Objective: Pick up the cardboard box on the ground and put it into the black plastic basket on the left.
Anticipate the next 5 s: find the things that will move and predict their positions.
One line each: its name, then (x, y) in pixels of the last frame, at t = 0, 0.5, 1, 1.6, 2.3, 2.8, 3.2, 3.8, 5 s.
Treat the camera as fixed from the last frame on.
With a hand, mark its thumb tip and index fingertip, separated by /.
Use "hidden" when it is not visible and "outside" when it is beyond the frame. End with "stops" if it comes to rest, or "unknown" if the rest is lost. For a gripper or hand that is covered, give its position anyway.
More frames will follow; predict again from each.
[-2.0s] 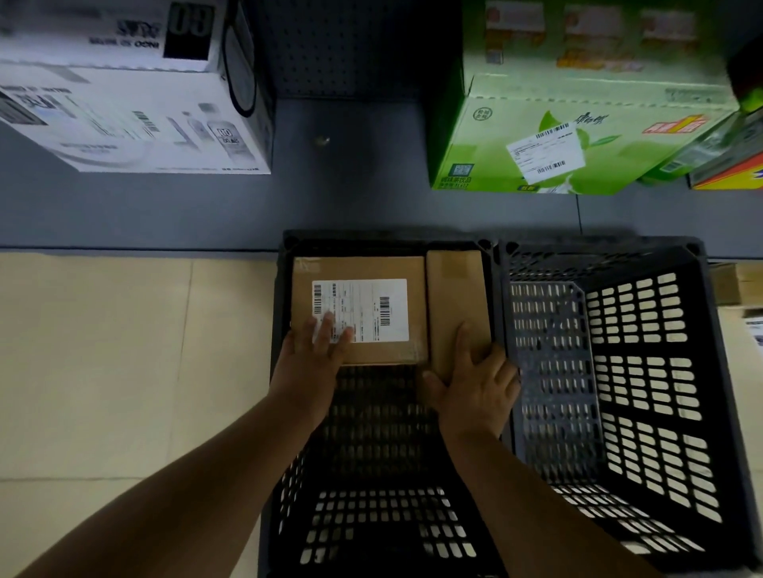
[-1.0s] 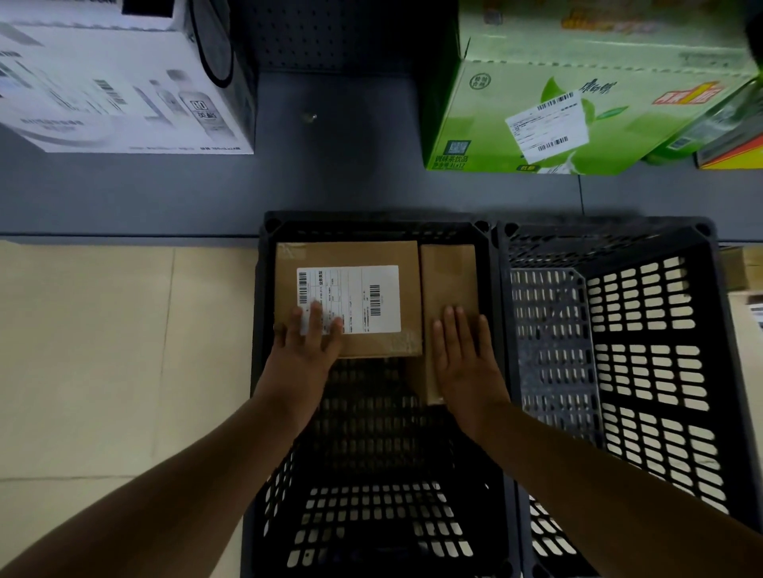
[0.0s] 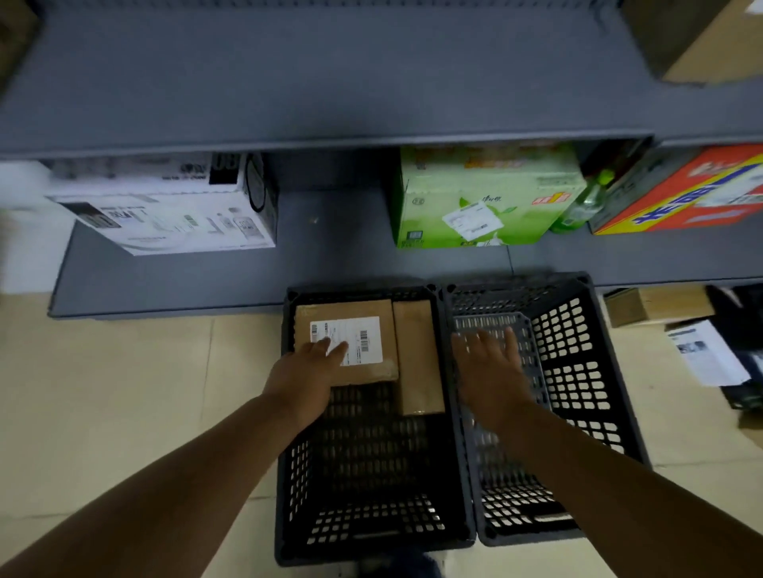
left hand: (323, 376)/(345, 329) (411, 435)/(450, 351) unknown
right hand: (466, 383)/(457, 325) (665, 524)/(664, 407) unknown

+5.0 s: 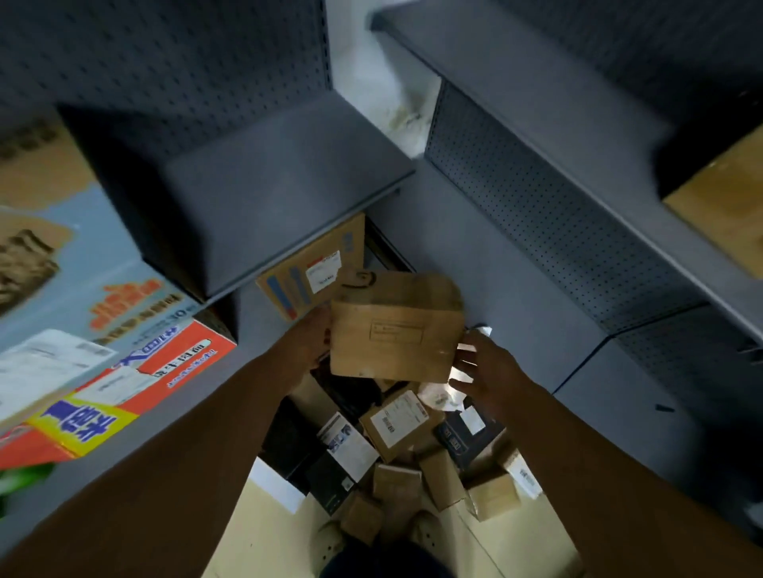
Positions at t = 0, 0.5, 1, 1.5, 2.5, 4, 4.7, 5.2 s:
taped cardboard box with label and QR code: (396, 325) (414, 332) (390, 323) outside hidden hidden outside outside
left hand: (327, 300)/(343, 313) (286, 304)/(299, 280) (198, 514)/(219, 387) unknown
right hand: (464, 332)/(451, 341) (552, 301)/(498, 342) (520, 395)/(539, 410) outside unknown

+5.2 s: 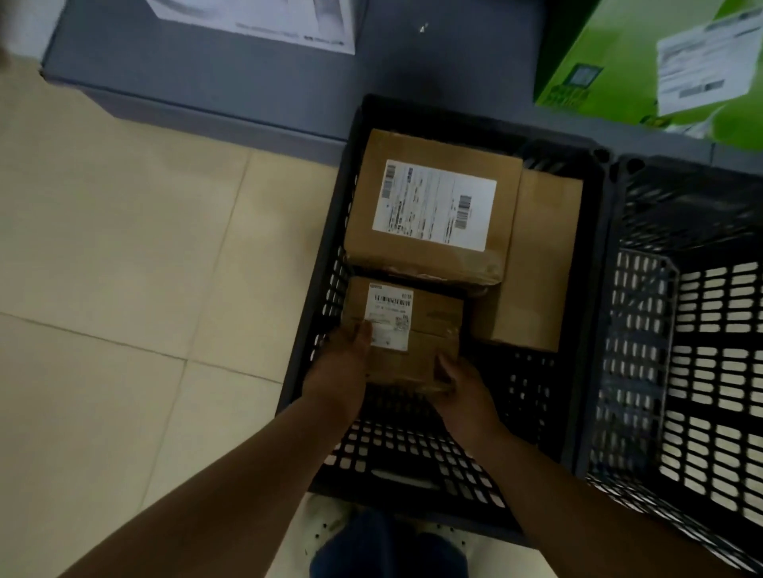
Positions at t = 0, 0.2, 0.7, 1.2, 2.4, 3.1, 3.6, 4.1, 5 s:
left hand: (368, 354)/(368, 326) (372, 357)/(374, 310) (372, 370)/(376, 318) (375, 360)/(391, 317) unknown
right hand: (428, 392)/(429, 350) (427, 389)/(430, 348) (419, 391)/(420, 346) (450, 380)/(439, 362) unknown

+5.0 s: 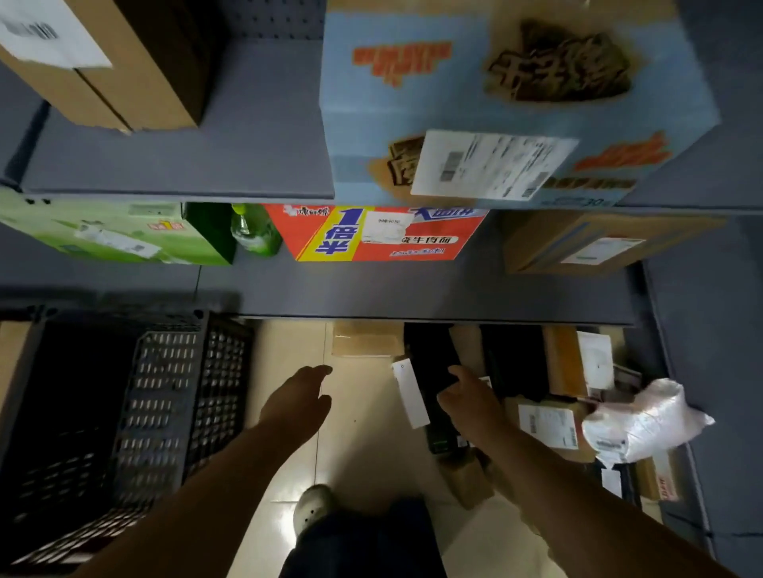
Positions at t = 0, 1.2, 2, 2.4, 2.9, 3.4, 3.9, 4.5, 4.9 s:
cardboard box with handwritten mark on label: (367, 338) (349, 351) (271, 284) (157, 204) outside hidden hidden hidden hidden
left hand: (326, 394)/(331, 364) (308, 388)/(304, 364) (123, 333)/(56, 221) outside unknown
right hand: (442, 389)/(446, 364) (377, 385)/(381, 366) (318, 305)/(369, 202) (219, 264)/(267, 2) unknown

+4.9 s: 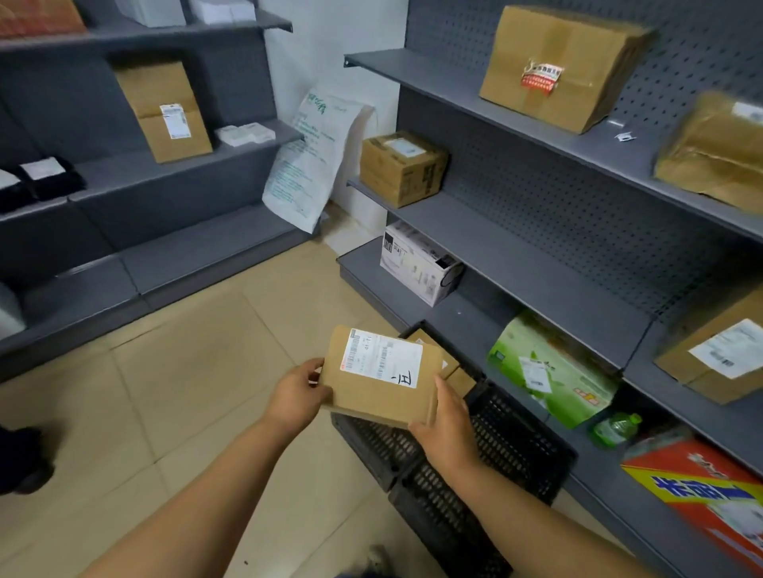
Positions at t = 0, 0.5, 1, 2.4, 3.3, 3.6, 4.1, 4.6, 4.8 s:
cardboard box with handwritten mark on label: (381, 377) (394, 308) (388, 312) (391, 394) stops
left hand: (326, 392)/(329, 363) (351, 289)/(350, 279) (363, 279)/(371, 271) (367, 386)/(387, 370) (380, 360)/(393, 342) (404, 317)/(410, 316) (403, 259)/(414, 256) (452, 295)/(469, 298) (494, 338)/(510, 345)
right hand: (410, 423)/(437, 370) (411, 323)/(431, 291) (388, 319)/(418, 308) (390, 408)/(401, 390) (416, 389)/(423, 376) (450, 361)/(454, 353) (501, 345)/(505, 339) (515, 451)/(521, 441) (563, 568)/(573, 554)

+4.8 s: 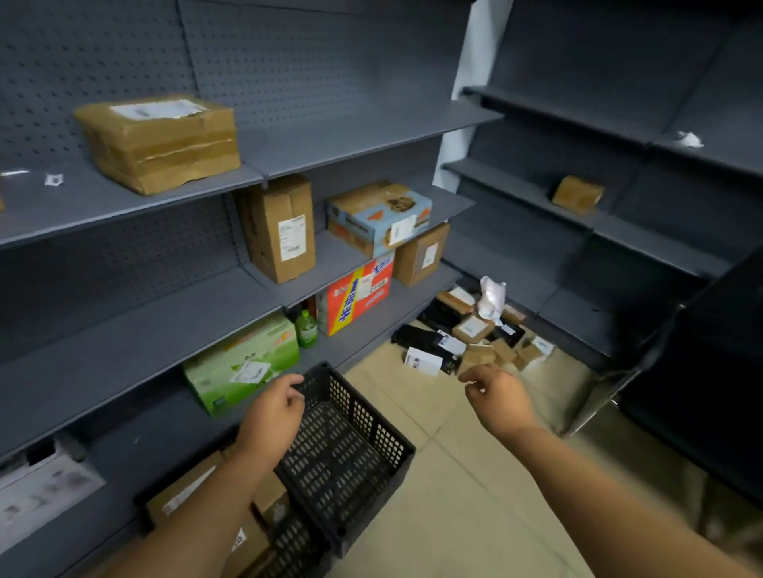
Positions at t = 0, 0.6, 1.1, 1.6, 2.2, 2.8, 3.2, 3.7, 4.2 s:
flat cardboard box with large two-barcode label: (473, 328) (473, 328) (473, 328) (473, 328) (473, 328) (473, 328) (473, 328) (473, 329) (481, 304)
left hand: (294, 389)/(300, 376) (480, 327)/(480, 323) (498, 275)/(498, 274) (495, 239)/(500, 236) (500, 231)/(498, 232) (475, 281)/(474, 281) (466, 316)/(463, 316) (458, 330)/(455, 331) (475, 306)/(473, 305)
right hand: (472, 385)/(459, 377) (624, 334)/(607, 330) (609, 285)/(598, 285) (579, 249)/(573, 250) (558, 232)/(552, 239) (510, 288)/(510, 288) (487, 320)/(486, 321) (478, 330)/(480, 333) (492, 305)/(491, 302)

